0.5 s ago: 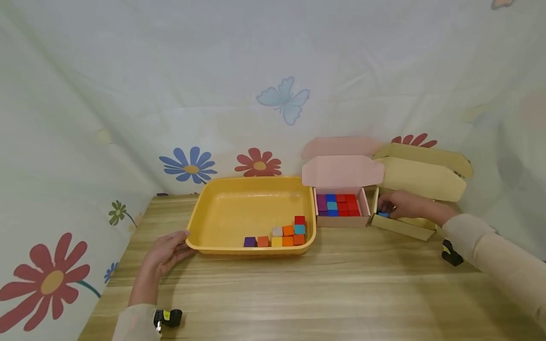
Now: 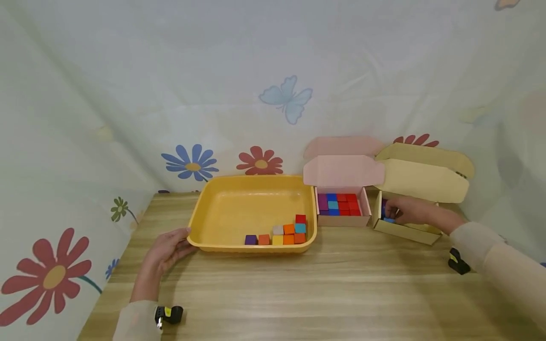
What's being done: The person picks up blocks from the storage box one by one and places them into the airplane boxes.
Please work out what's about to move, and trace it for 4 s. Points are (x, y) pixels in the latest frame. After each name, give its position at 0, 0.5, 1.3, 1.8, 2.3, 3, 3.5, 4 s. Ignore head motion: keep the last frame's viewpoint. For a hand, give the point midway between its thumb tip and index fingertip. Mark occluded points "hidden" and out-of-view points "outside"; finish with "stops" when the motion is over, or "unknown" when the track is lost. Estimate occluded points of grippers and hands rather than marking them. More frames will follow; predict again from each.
purple block: (385, 203) (399, 214) (390, 208) (375, 199) (374, 199) (373, 199) (373, 199) hidden
dark blue block: (384, 210) (399, 222) (389, 216) (375, 207) (376, 208) (376, 208) (376, 208) hidden
light blue block: (389, 219) (405, 233) (394, 224) (378, 213) (377, 214) (377, 214) (377, 214) hidden
dark purple block: (251, 240) (251, 240) (251, 240) (251, 240) (251, 240) (251, 240) (250, 240) (284, 208)
yellow cardboard box: (414, 207) (428, 218) (419, 211) (400, 198) stops
right hand: (383, 219) (396, 233) (386, 224) (371, 212) (362, 202) (267, 223) (245, 246) (277, 214)

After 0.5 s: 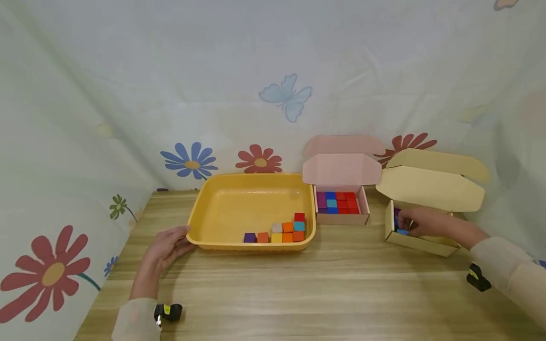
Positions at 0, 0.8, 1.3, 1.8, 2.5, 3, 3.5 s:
purple block: (398, 212) (388, 206) (373, 198) (373, 197) (372, 197) (372, 197) hidden
dark blue block: (397, 221) (387, 215) (374, 205) (374, 206) (374, 206) (374, 206) hidden
light blue block: (403, 231) (392, 223) (376, 212) (376, 213) (376, 213) (376, 213) hidden
dark purple block: (249, 238) (249, 238) (249, 238) (249, 238) (249, 238) (248, 238) (283, 206)
yellow cardboard box: (426, 216) (417, 209) (399, 196) stops
right hand: (394, 231) (385, 223) (369, 211) (360, 201) (266, 221) (244, 244) (276, 212)

